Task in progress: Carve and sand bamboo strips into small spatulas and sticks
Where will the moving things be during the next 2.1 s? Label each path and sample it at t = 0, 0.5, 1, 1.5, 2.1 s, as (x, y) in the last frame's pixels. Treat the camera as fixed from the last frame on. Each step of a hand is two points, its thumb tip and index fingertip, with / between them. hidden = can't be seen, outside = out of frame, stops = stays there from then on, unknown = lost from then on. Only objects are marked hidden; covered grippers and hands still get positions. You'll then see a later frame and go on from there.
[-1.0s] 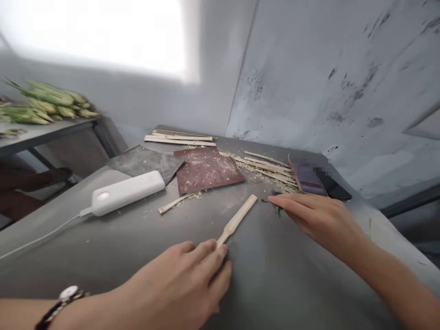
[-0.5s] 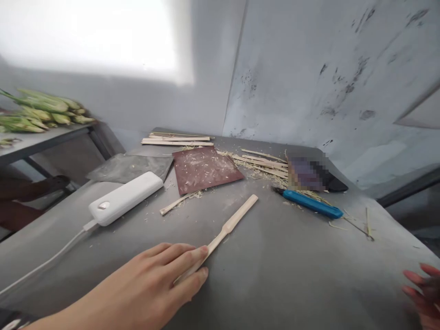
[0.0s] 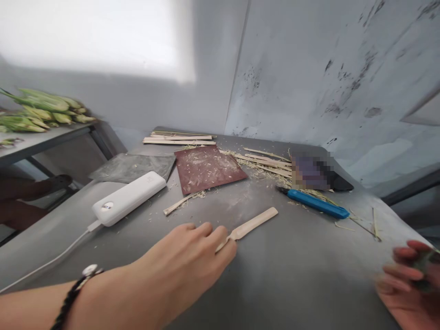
white power bank with cable: (130, 198) (130, 198) (134, 196) (142, 167) (165, 153)
small green-handled carving knife: (426, 270) (277, 180) (273, 191) stops
left hand: (211, 262)/(225, 260) (208, 239)/(217, 226) (135, 203)/(121, 184) (143, 170)/(128, 148) (168, 148)/(163, 143)
right hand: (389, 242)/(369, 237) (285, 178)/(269, 173) (279, 190)/(263, 186) stops

